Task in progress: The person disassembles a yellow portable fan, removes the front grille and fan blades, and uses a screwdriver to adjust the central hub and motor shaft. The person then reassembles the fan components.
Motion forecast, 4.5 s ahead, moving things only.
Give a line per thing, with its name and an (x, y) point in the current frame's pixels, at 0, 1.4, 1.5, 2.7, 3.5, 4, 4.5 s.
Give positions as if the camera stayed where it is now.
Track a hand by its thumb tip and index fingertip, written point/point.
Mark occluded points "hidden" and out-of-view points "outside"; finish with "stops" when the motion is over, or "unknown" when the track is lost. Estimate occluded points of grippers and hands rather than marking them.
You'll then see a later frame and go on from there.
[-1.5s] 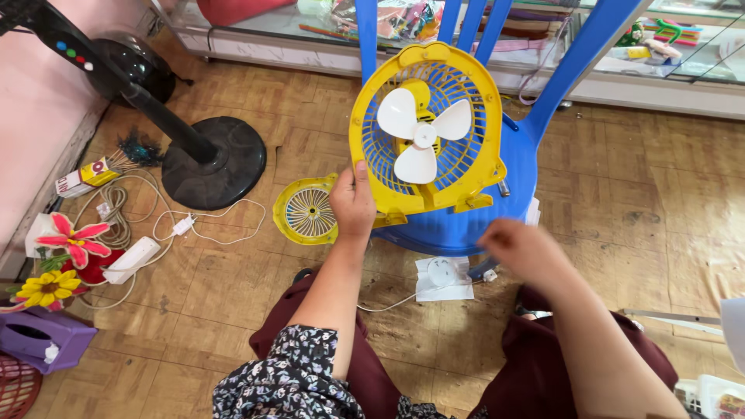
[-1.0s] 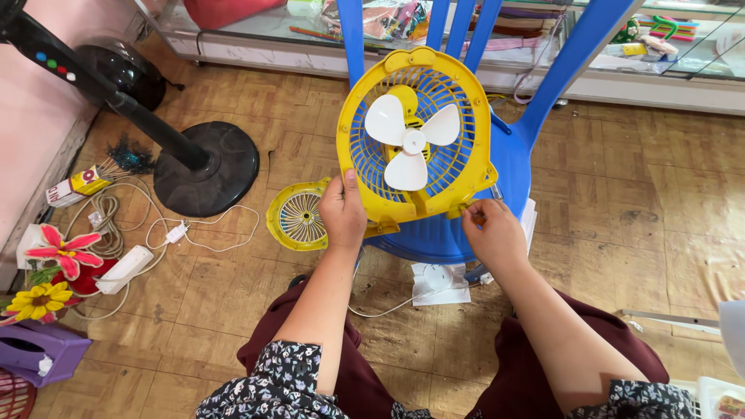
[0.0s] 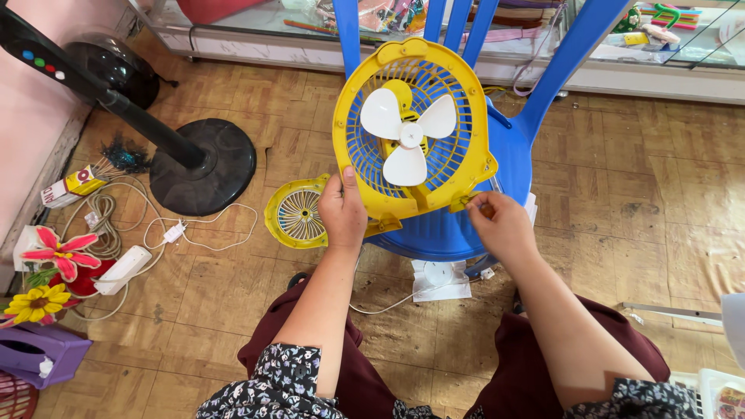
yellow portable fan with white blades: (411, 133) (417, 142) (416, 146) (417, 146) (378, 142) (405, 140) (425, 152)
small clear-handled screwdriver: (495, 184) hidden hidden (489, 177) (510, 118) (406, 188) (441, 207)
left hand: (349, 170)/(359, 182) (351, 173)/(358, 177) (348, 175)/(354, 180) (392, 182)/(387, 163) (327, 167)/(330, 154) (361, 178)/(361, 159) (390, 189)/(382, 164)
right hand: (471, 208)/(475, 209) (469, 217)/(474, 204) (479, 198)/(484, 181) (490, 168)/(488, 144) (519, 151)/(521, 145) (439, 192)/(428, 186) (475, 215)/(461, 207)

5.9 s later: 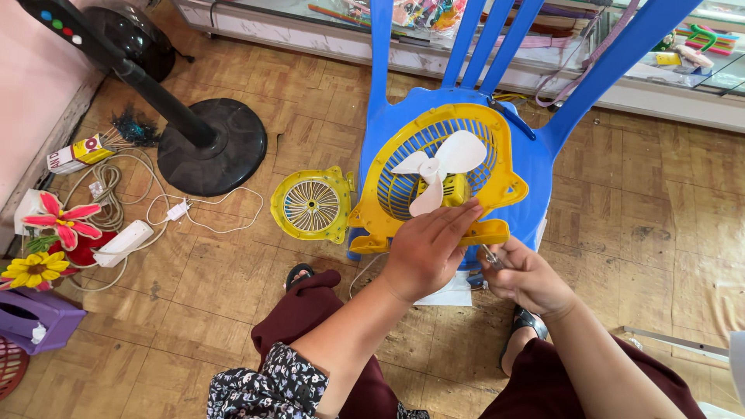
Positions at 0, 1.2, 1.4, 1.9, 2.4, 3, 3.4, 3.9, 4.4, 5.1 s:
small clear-handled screwdriver: (490, 256) (489, 259) (491, 261) (494, 265) (499, 270) (487, 265) stops
left hand: (464, 245)/(475, 207) (467, 245)/(466, 228) (470, 246)/(468, 230) (471, 246)/(469, 229) (470, 246)/(469, 229) (474, 251)/(469, 225) (474, 253)/(471, 230) (474, 250)/(474, 230) (470, 247)/(470, 230) (475, 252)/(477, 234)
right hand: (504, 268)/(497, 254) (503, 258)/(488, 271) (509, 261)/(483, 260) (508, 253)/(493, 276) (514, 268)/(496, 283) (498, 263)/(476, 270) (496, 267)/(479, 268) (497, 271)/(478, 269) (497, 272)/(480, 267) (484, 275)/(474, 255)

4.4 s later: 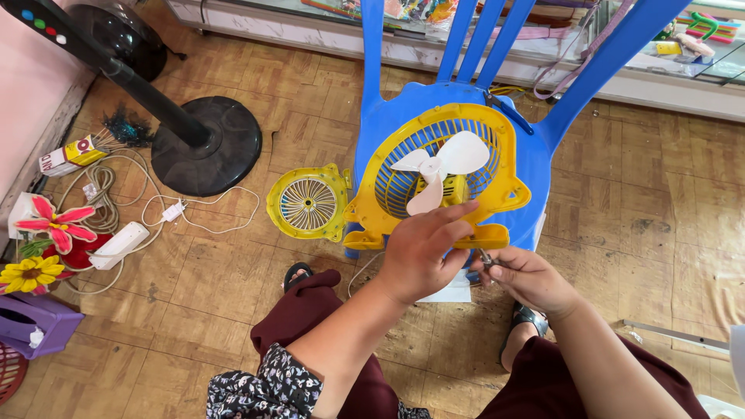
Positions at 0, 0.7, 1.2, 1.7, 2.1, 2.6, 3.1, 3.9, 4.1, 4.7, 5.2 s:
right hand: (493, 270)/(477, 266) (481, 273)/(471, 253) (481, 276)/(472, 266) (487, 266)/(471, 260) (479, 273)/(468, 257) (481, 275)/(473, 253) (497, 266)/(482, 265) (499, 265)/(486, 279) (499, 273)/(488, 271) (505, 259)/(491, 281) (498, 264)/(480, 286)

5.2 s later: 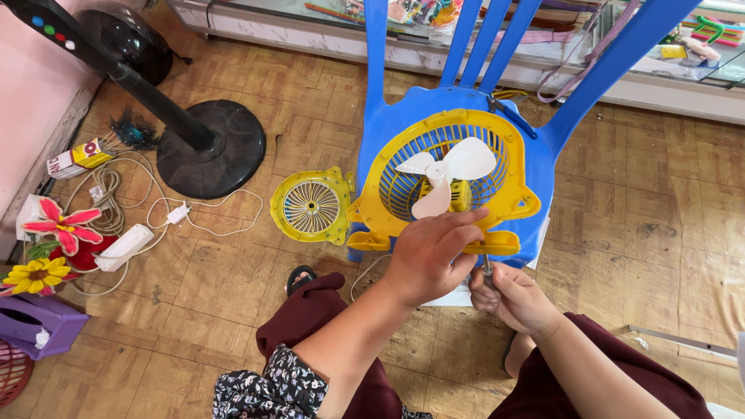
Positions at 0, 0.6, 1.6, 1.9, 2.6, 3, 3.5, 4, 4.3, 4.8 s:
yellow portable fan with white blades: (443, 177) (439, 177) (461, 208) (461, 208) (452, 207) (454, 206) (453, 205) (458, 211) (454, 208) (452, 208)
small clear-handled screwdriver: (488, 272) (485, 275) (457, 292) (456, 296) hidden hidden hidden (455, 312) (451, 308) hidden
left hand: (471, 254)/(474, 236) (464, 252)/(466, 233) (459, 307)/(445, 297) (468, 305)/(465, 299) (466, 304)/(471, 296) (466, 303)/(465, 294) (462, 303)/(466, 293) (462, 300)/(467, 290) (456, 296)/(461, 288) (457, 297)/(460, 288)
right hand: (501, 267)/(483, 289) (497, 276)/(475, 278) (450, 305)/(441, 299) (451, 308)/(444, 297) (452, 315)/(448, 296) (454, 310)/(447, 294) (453, 308)/(451, 287) (512, 302)/(508, 297) (475, 304)/(472, 292) (461, 292)/(464, 288)

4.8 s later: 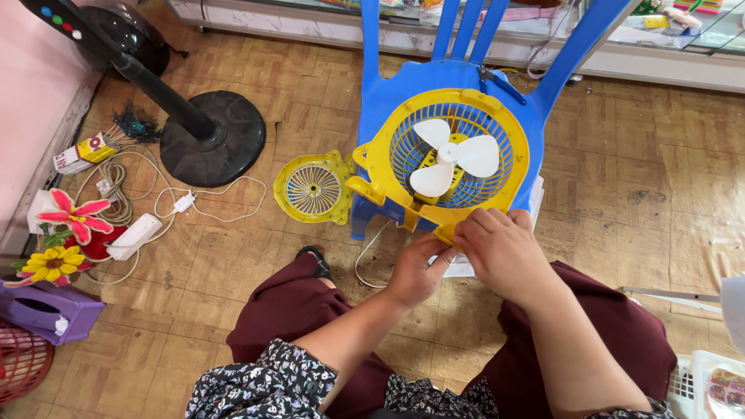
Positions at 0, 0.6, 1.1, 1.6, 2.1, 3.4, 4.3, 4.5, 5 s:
yellow portable fan with white blades: (448, 161) (449, 157) (451, 155) (459, 155) (449, 150) stops
small clear-handled screwdriver: hidden hidden hidden hidden (445, 273) hidden hidden hidden (462, 277)
left hand: (456, 250)/(459, 242) (458, 253)/(459, 246) (457, 250)/(455, 241) (452, 249)/(461, 230) (459, 242)/(463, 235) (468, 236)/(473, 229) (465, 228)/(473, 227) (467, 227)/(472, 227) (470, 228)/(476, 232)
right hand: (460, 241)/(462, 237) (462, 243)/(468, 236) (470, 244)/(466, 238) (465, 244)/(467, 236) (483, 238)/(485, 231) (491, 230)/(494, 224) (493, 227)/(500, 222) (489, 223)/(500, 220) (500, 228)/(505, 221)

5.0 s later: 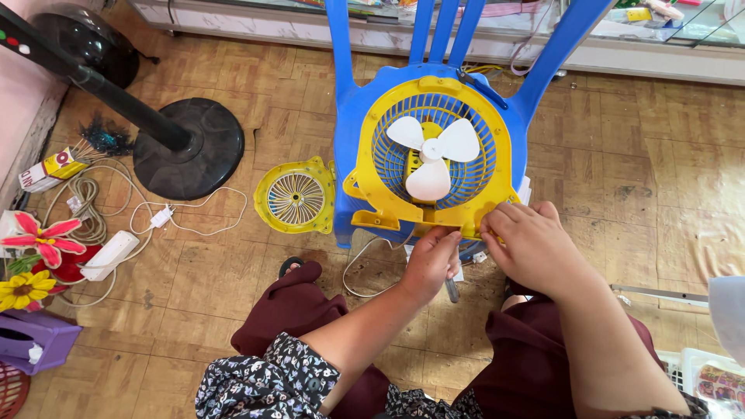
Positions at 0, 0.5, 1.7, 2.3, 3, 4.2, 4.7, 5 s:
yellow portable fan with white blades: (433, 152) (433, 151) (431, 148) (434, 146) (423, 116) (423, 116) (435, 96) (437, 100)
small clear-handled screwdriver: (451, 285) (450, 286) (447, 281) (450, 280) hidden (499, 181) hidden hidden
left hand: (456, 235)/(462, 238) (455, 233)/(464, 231) (454, 227)/(463, 227) (456, 228)/(465, 228) (436, 184)/(445, 209) (319, 147)/(328, 142) (343, 148)/(349, 132) (339, 149)/(343, 132)
right hand: (485, 236)/(489, 229) (488, 231)/(496, 230) (486, 239)/(486, 229) (477, 223)/(488, 221) (488, 192)/(496, 185) (515, 161)/(535, 140) (491, 170)/(498, 151) (480, 175)/(494, 151)

